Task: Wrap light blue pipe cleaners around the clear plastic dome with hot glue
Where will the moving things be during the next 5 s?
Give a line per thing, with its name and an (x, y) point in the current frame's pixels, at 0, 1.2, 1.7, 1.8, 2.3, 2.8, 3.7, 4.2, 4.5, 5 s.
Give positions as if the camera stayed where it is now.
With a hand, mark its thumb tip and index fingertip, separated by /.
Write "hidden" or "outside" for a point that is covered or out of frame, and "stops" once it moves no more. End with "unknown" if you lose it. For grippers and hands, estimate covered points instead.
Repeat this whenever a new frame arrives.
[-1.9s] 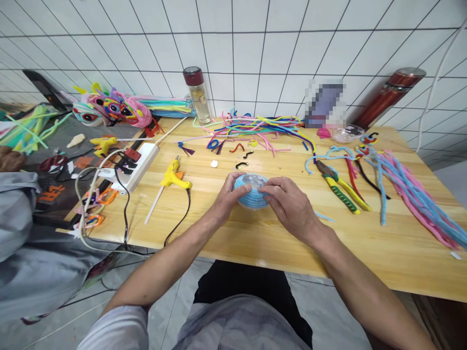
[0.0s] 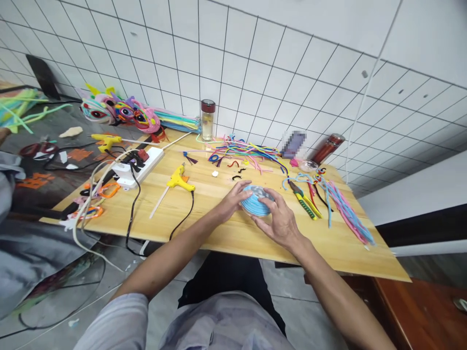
clear plastic dome wrapped in light blue pipe cleaners: (255, 200) (249, 195) (252, 197) (253, 196) (254, 200) (254, 200) (253, 192) (255, 196) (252, 197) (239, 201)
left hand: (252, 191)/(251, 183) (249, 190)/(247, 185) (250, 191)/(249, 186) (249, 190)/(249, 186) (249, 187)/(251, 188) (250, 193)/(251, 185) (253, 195)/(248, 179) (257, 204)/(252, 180) (257, 209)/(249, 181) (243, 210)/(236, 186)
right hand: (254, 214)/(258, 198) (265, 199)/(256, 194) (267, 200)/(259, 198) (260, 208)/(258, 197) (254, 216)/(257, 200) (256, 217)/(258, 200) (266, 206)/(266, 190) (269, 203)/(265, 205) (267, 205)/(265, 207) (256, 208)/(241, 204)

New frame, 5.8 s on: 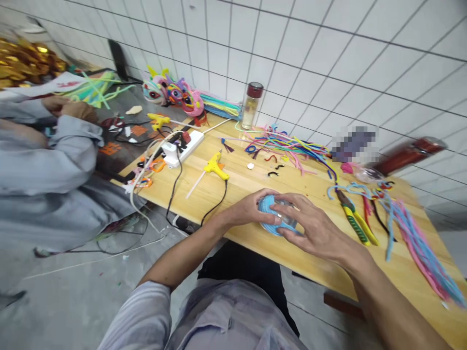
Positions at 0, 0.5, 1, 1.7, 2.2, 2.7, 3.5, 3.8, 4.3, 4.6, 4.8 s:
clear plastic dome wrapped in light blue pipe cleaners: (276, 214) (228, 205) (125, 211) (266, 140) (269, 163) (272, 165) stops
yellow hot glue gun: (214, 165) (214, 165) (216, 163) (328, 201) (305, 194) (302, 197) stops
left hand: (280, 224)/(281, 199) (234, 219)/(225, 188) (155, 223)/(100, 198) (274, 153)/(259, 126) (270, 178)/(266, 154) (271, 181)/(270, 156) stops
right hand: (280, 225)/(270, 208) (258, 197)/(255, 186) (211, 170)/(222, 161) (301, 201)/(302, 193) (293, 199)/(288, 197) (292, 203)/(287, 204) (290, 204)/(288, 208) (292, 203)/(296, 211) stops

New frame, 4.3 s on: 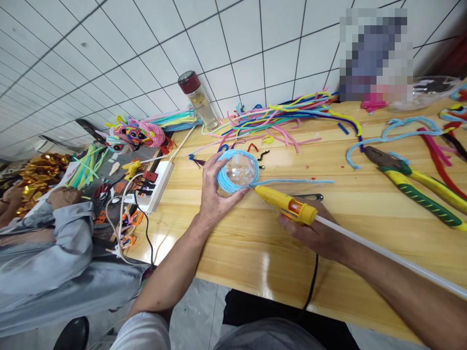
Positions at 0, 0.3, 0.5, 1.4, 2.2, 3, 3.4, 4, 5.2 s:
clear plastic dome wrapped in light blue pipe cleaners: (238, 171) (238, 171) (239, 171) (238, 171) (239, 172) (239, 172) (204, 156) (85, 170) (287, 178)
yellow hot glue gun: (288, 204) (288, 205) (288, 205) (287, 206) (288, 206) (289, 207) (266, 224) (194, 199) (194, 197)
left hand: (250, 193)/(226, 159) (249, 192)/(226, 160) (248, 192)/(226, 160) (250, 193)/(226, 159) (247, 191)/(226, 159) (248, 191)/(226, 159) (210, 167)/(189, 146) (84, 184)/(61, 156) (298, 192)/(266, 164)
right hand: (279, 214)/(292, 223) (279, 214)/(295, 223) (280, 214)/(294, 223) (278, 215)/(294, 224) (279, 216)/(288, 224) (278, 217)/(291, 226) (265, 233)/(268, 224) (206, 204)/(204, 191) (304, 187)/(313, 179)

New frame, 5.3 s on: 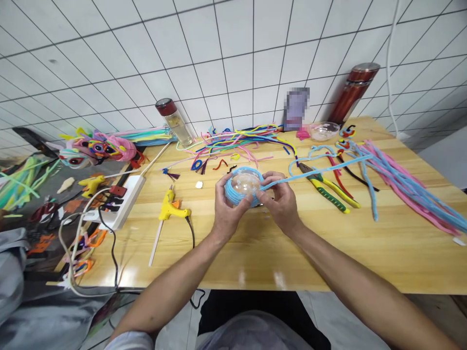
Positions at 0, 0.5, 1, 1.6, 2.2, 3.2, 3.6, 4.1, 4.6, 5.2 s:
clear plastic dome wrapped in light blue pipe cleaners: (244, 186) (243, 187) (248, 189) (247, 189) (246, 190) (249, 191) (252, 191) (255, 188) (253, 189) (249, 189)
left hand: (253, 195)/(231, 176) (252, 196)/(232, 177) (247, 196)/(235, 178) (243, 195)/(235, 178) (252, 196)/(236, 180) (251, 196)/(238, 179) (250, 197)/(242, 177) (250, 194)/(242, 179) (252, 197)/(240, 180) (250, 196)/(236, 180)
right hand: (257, 192)/(262, 186) (257, 194)/(262, 184) (257, 192)/(266, 182) (257, 193)/(265, 183) (256, 193)/(263, 184) (259, 190)/(266, 177) (258, 192)/(263, 174) (259, 191)/(268, 173) (256, 192)/(266, 175) (255, 193)/(263, 176)

